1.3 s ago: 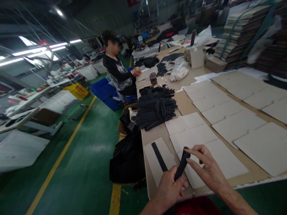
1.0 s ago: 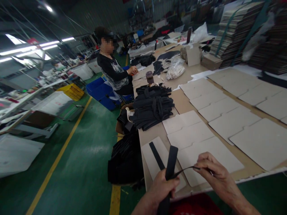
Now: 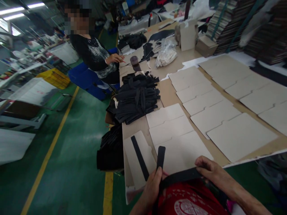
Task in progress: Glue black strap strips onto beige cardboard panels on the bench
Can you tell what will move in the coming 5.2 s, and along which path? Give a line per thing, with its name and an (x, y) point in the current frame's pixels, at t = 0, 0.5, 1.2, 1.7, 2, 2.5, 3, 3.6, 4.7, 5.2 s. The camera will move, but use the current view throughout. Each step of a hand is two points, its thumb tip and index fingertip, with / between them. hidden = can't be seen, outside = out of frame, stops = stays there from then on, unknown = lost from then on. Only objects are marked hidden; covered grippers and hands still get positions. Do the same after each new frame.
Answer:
bunch of black strap strips: (159, 177) (160, 181) (160, 189) (155, 175) (157, 173) (159, 171) (159, 169) (159, 169) (159, 166) (160, 163)
black strap strip: (178, 177) (186, 184) (186, 169) (182, 155) (181, 152) stops
left hand: (161, 168)/(167, 175) (159, 163)/(164, 174) (170, 177)/(169, 175) (162, 163)/(162, 166) (162, 159)/(161, 158) (163, 158)/(162, 157) (164, 156)/(163, 156) (164, 156)/(163, 156) (165, 160)/(164, 159) (164, 160)/(163, 158)
right hand: (194, 169)/(197, 169) (195, 163)/(194, 167) (201, 155)/(200, 155) (200, 149)/(203, 152) (200, 146)/(201, 147) (200, 144)/(201, 145) (200, 143)/(202, 144) (200, 143)/(201, 144) (199, 144)/(198, 144) (199, 145)/(198, 144)

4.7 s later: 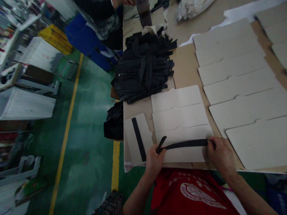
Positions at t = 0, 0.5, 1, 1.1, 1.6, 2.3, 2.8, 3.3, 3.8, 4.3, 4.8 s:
bunch of black strap strips: (157, 153) (158, 150) (158, 147) (158, 147) (158, 146) (158, 146) (159, 146) (165, 147) (165, 146) (160, 156) (164, 165)
left hand: (164, 150)/(164, 148) (163, 148)/(162, 145) (163, 147)/(161, 144) (163, 147)/(160, 144) (163, 147)/(160, 144) (162, 146)/(160, 144) (162, 146)/(159, 143) (167, 147)/(165, 146) (170, 147)/(165, 145) (166, 150)/(169, 156) (165, 148)/(173, 163)
right hand: (209, 142)/(208, 141) (209, 142)/(208, 140) (209, 142)/(208, 140) (209, 142)/(208, 140) (209, 142)/(208, 139) (209, 142)/(208, 139) (209, 142)/(207, 139) (204, 142)/(207, 138) (202, 140)/(207, 139) (199, 146)/(198, 144) (176, 153)/(171, 144)

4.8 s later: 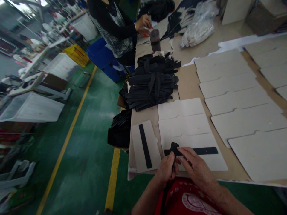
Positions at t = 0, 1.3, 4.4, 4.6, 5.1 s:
bunch of black strap strips: (170, 168) (184, 160) (130, 124) (130, 158) (153, 166)
black strap strip: (192, 152) (192, 152) (144, 147) stops
beige cardboard panel: (193, 153) (193, 153) (147, 148) stops
left hand: (172, 151)/(179, 168) (183, 149)/(189, 160) (135, 127)/(135, 125) (142, 139)/(145, 145) (164, 151)/(166, 158)
right hand: (183, 157)/(177, 149) (197, 154)/(191, 147) unknown

